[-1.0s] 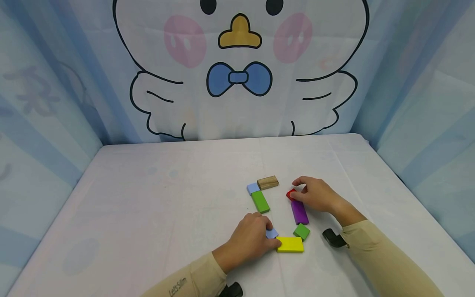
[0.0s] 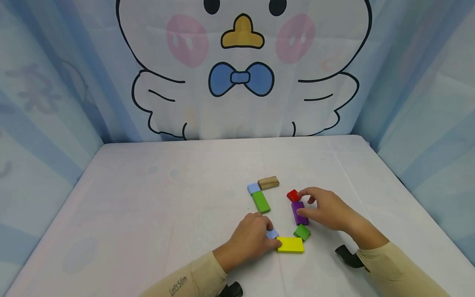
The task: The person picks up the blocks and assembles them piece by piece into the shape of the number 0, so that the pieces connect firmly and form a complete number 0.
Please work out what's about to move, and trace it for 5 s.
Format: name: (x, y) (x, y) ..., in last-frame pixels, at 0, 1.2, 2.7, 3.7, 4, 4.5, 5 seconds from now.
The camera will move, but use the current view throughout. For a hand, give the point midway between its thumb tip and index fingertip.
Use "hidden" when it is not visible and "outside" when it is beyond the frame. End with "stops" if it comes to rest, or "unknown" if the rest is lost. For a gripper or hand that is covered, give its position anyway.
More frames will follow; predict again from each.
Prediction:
left hand: (277, 238) (277, 239) (277, 235) (264, 206) (263, 203) stops
right hand: (297, 204) (299, 223) stops

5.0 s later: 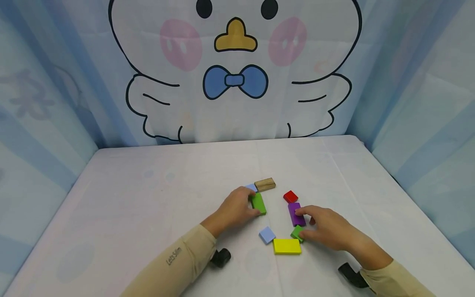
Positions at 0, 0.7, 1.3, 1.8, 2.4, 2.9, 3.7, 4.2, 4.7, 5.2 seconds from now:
long green block: (258, 204) (261, 209) (262, 212) (262, 213) stops
left hand: (259, 203) (261, 207) (262, 210) (262, 211) (262, 213) stops

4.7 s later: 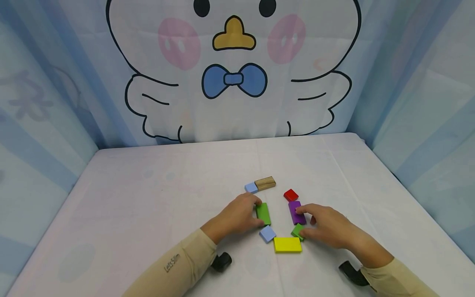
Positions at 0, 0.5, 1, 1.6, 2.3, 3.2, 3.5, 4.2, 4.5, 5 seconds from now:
left hand: (264, 213) (264, 214) (264, 214) (264, 214) (264, 212) (254, 190) stops

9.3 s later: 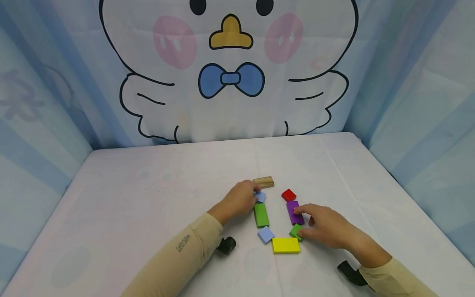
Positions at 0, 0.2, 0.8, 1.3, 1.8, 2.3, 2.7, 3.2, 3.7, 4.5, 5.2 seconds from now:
left hand: (260, 194) (260, 194) (260, 195) (260, 195) (260, 194) (261, 192) (263, 187) (265, 182) (266, 178) (266, 180) (270, 182)

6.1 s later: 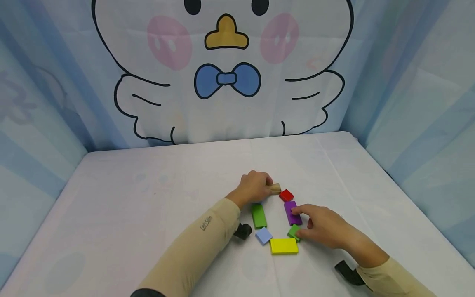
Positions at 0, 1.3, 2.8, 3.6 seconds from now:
right hand: (294, 223) (293, 225) (293, 211) (289, 192)

